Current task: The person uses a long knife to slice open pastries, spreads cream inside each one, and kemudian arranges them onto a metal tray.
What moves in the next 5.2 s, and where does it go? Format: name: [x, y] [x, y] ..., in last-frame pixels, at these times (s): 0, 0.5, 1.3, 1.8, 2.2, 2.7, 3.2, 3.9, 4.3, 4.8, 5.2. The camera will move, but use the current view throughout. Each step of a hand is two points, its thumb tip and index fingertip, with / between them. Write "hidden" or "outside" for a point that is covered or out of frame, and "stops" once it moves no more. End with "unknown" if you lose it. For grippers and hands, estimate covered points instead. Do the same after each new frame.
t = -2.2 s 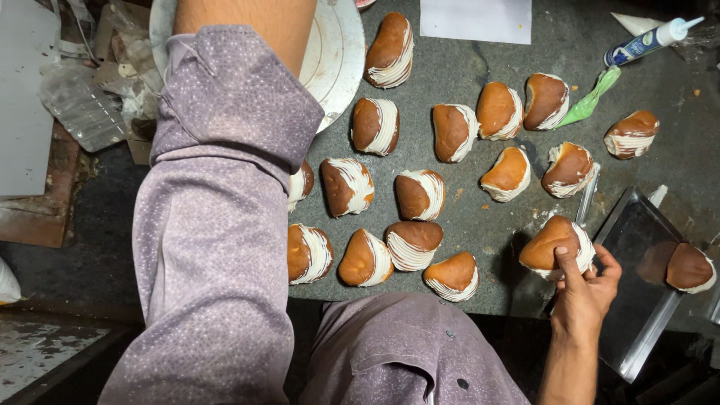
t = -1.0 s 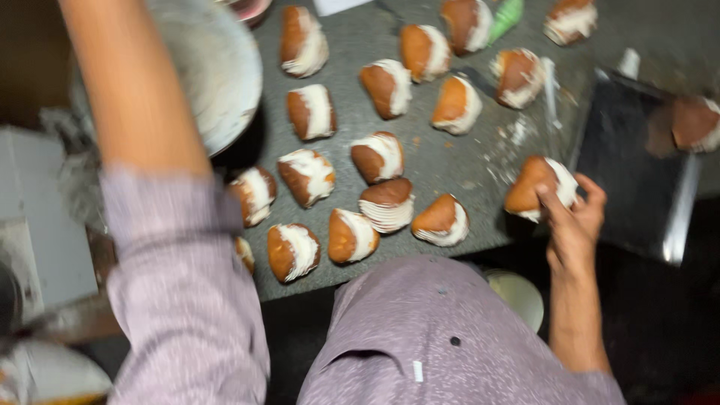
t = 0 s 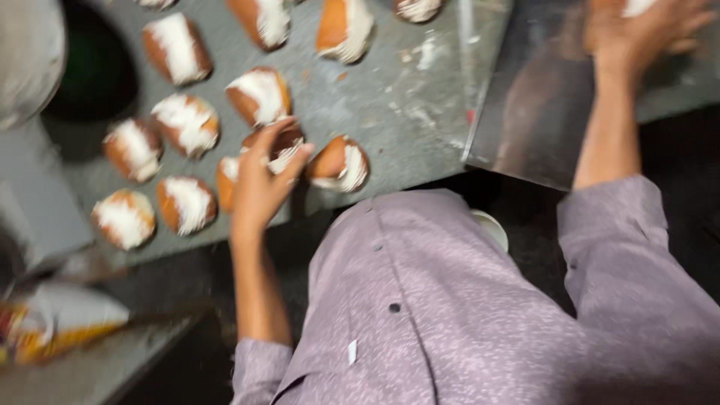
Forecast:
cream-filled bun: [338, 164] [351, 161] [502, 65] [581, 15] [585, 21] [585, 21] [585, 21] [593, 18] [596, 5] stops
cream-filled bun: [259, 97] [259, 97] [259, 97] [259, 97] [259, 97] [263, 88] [384, 63] [547, 2] outside stops
left hand: [307, 149]/[290, 121] [350, 192]/[345, 134] [439, 157]/[382, 63] [374, 149]/[323, 97] [253, 104]/[206, 97] [274, 92]/[252, 74] [370, 62]/[364, 44] outside outside [454, 9]/outside [255, 92]/[244, 79]
right hand: [609, 6]/outside [460, 81]/[496, 46] [485, 74]/[540, 35] [571, 10]/outside [474, 68]/[515, 26] [423, 108]/[451, 67] [431, 99]/[475, 55] [546, 59]/[612, 42] [549, 49]/[608, 33] [565, 52]/[612, 29] [361, 48]/[413, 8]

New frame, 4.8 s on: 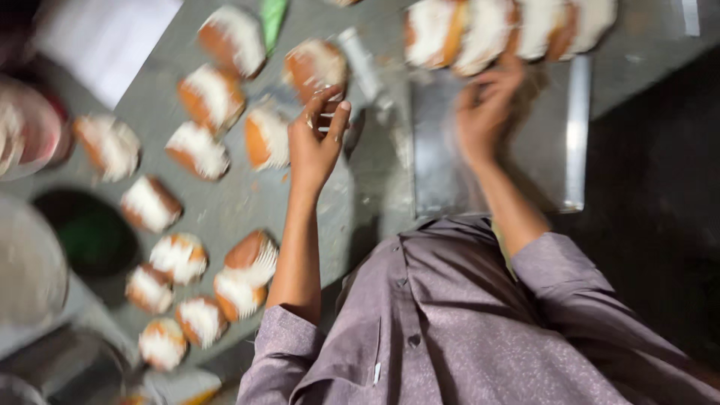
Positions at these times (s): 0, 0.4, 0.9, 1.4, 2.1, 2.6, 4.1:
cream-filled bun: [270, 137] [270, 137] [266, 144] [540, 114] [574, 95] stops
cream-filled bun: [252, 256] [252, 256] [269, 258] [289, 243] [518, 102] [529, 101] [529, 101]
cream-filled bun: [316, 71] [316, 71] [316, 71] [316, 71] [316, 71] [316, 71] [461, 104]
left hand: [341, 107]/[335, 91] [205, 241]/[195, 231] [265, 253]/[260, 238] [282, 235]/[271, 210] [493, 91]/[503, 93] [462, 109]/[454, 98] [292, 230]/[292, 223]
right hand: [477, 84]/[507, 56] [284, 158]/[311, 113] [261, 164]/[271, 121] [509, 126]/[580, 107] [546, 128]/[629, 103] [557, 143]/[605, 122] [419, 127]/[474, 99]

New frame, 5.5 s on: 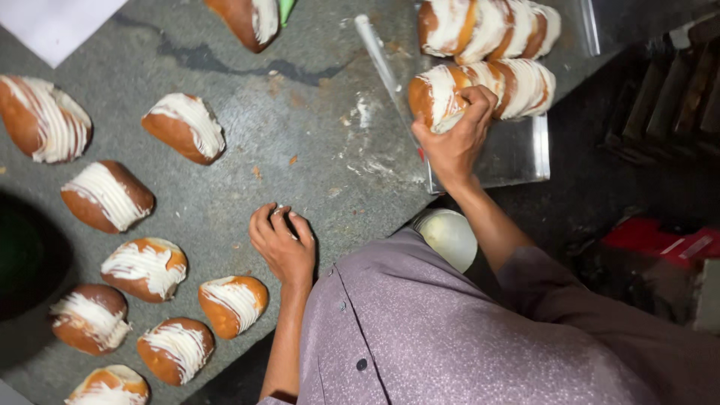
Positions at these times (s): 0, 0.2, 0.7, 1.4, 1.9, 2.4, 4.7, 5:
cream-filled bun: [439, 98] [451, 96] [446, 79] stops
rectangular metal tray: hidden hidden hidden hidden hidden hidden outside [339, 140]
left hand: [293, 215]/[284, 209] [294, 216]/[286, 210] [296, 216]/[289, 211] [291, 222]/[281, 215] [289, 223]/[279, 216] [293, 214]/[285, 209] [354, 100]/[373, 81] [209, 187]/[201, 173]
right hand: [421, 116]/[461, 90] [434, 114]/[472, 93] [419, 108]/[464, 77] [263, 173]/[260, 129] [277, 178]/[274, 143] [440, 68]/[456, 48] [613, 87]/[648, 62] [451, 223]/[450, 213]

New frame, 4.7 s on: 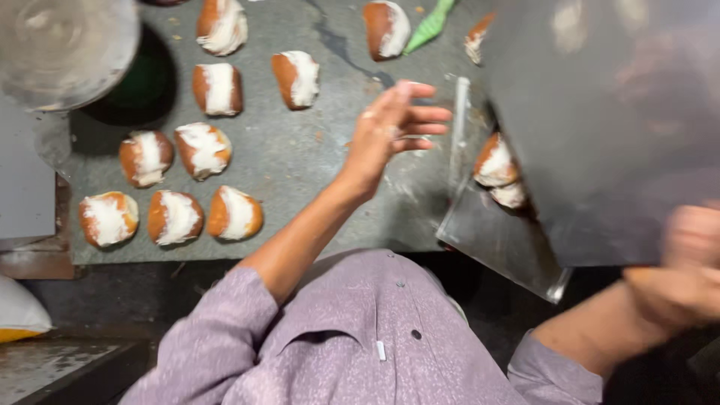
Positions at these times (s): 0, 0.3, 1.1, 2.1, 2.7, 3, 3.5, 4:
cream-filled bun: [296, 79] [296, 79] [327, 81] [314, 93] [407, 104] [411, 107] [415, 100] [415, 100]
cream-filled bun: [387, 29] [387, 29] [387, 29] [387, 29] [387, 29] [387, 29] [398, 28] [364, 90]
rectangular metal tray: [613, 129] [379, 135] [345, 197] [369, 160] [353, 160] stops
left hand: [404, 97]/[430, 101] [276, 116]/[280, 109] [321, 73]/[308, 60] [304, 86]/[322, 83] [399, 93]/[408, 97] [402, 103]/[390, 96] [328, 137]/[333, 124] [334, 114]/[337, 108]
right hand: [626, 211]/[666, 204] [412, 215]/[412, 197] [337, 276]/[338, 281] [342, 242]/[341, 237] [375, 216]/[385, 218] [410, 170]/[414, 176] [388, 27]/outside [350, 106]/[378, 53]

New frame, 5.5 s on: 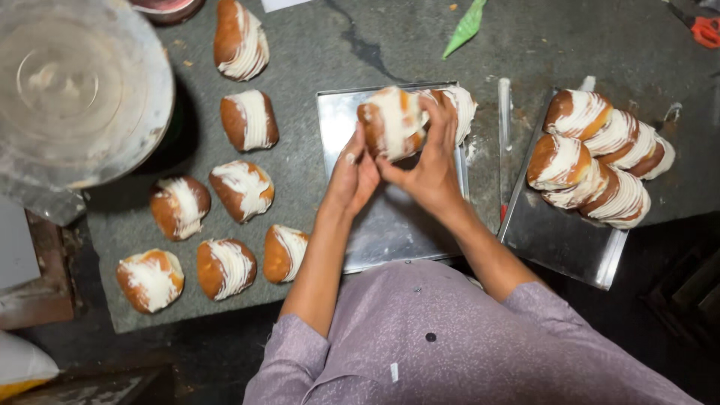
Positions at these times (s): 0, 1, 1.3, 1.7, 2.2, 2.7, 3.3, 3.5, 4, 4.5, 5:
cream-filled bun: [249, 120] [249, 120] [249, 120] [251, 118] [339, 112] [347, 116] stops
cream-filled bun: [241, 40] [241, 40] [241, 40] [241, 40] [241, 40] [241, 40] [284, 80] [387, 164] [457, 165] [452, 171] [452, 171]
left hand: [355, 127]/[379, 117] [363, 110]/[359, 111] [361, 108]/[357, 103] [283, 125]/[222, 96] [360, 125]/[306, 106] [343, 88]/[280, 68] [313, 107]/[247, 68] [400, 189]/[357, 140] [481, 197]/[437, 147] [326, 266]/[285, 235] [300, 280]/[270, 254]
right hand: [383, 159]/[430, 97] [419, 146]/[477, 114] [423, 144]/[477, 108] [433, 170]/[486, 136] [432, 192]/[448, 170] [403, 215]/[404, 200] [414, 201]/[414, 191] [451, 184]/[454, 175] [487, 196]/[493, 186] [342, 214]/[346, 185] [240, 212]/[257, 149]

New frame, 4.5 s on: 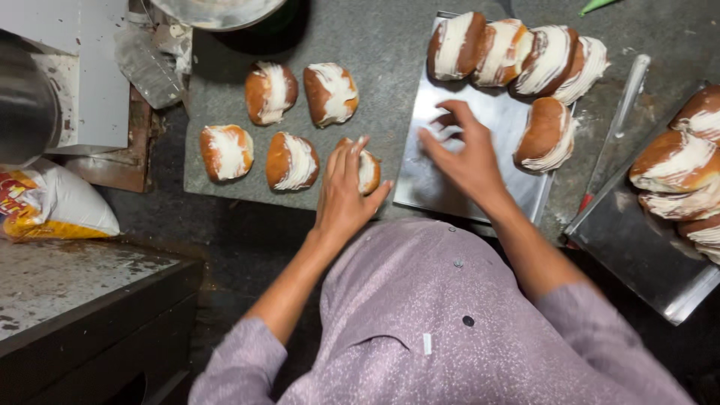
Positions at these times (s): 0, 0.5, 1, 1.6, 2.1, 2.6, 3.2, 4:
cream-filled bun: [331, 93] [329, 88] [502, 125] [519, 125] stops
cream-filled bun: [360, 169] [354, 172] [433, 142] [481, 116] stops
cream-filled bun: [292, 161] [292, 161] [292, 161] [292, 161] [344, 136] [442, 105] stops
cream-filled bun: [271, 92] [271, 92] [271, 92] [271, 92] [271, 92] [271, 92] [271, 92] [373, 164]
cream-filled bun: [226, 152] [226, 152] [226, 152] [226, 152] [226, 152] [226, 152] [231, 149] [308, 154]
left hand: [389, 185]/[364, 137] [356, 197]/[340, 157] [438, 164]/[402, 122] [383, 153]/[347, 121] [364, 158]/[302, 116] [459, 133]/[403, 85] [265, 160]/[190, 147] [325, 173]/[280, 144]
right hand: [425, 136]/[438, 109] [323, 112]/[359, 54] [478, 144]/[536, 109] [487, 172]/[530, 148] [485, 144]/[515, 122] [552, 183]/[584, 173] [280, 122]/[312, 72] [385, 191]/[375, 142]

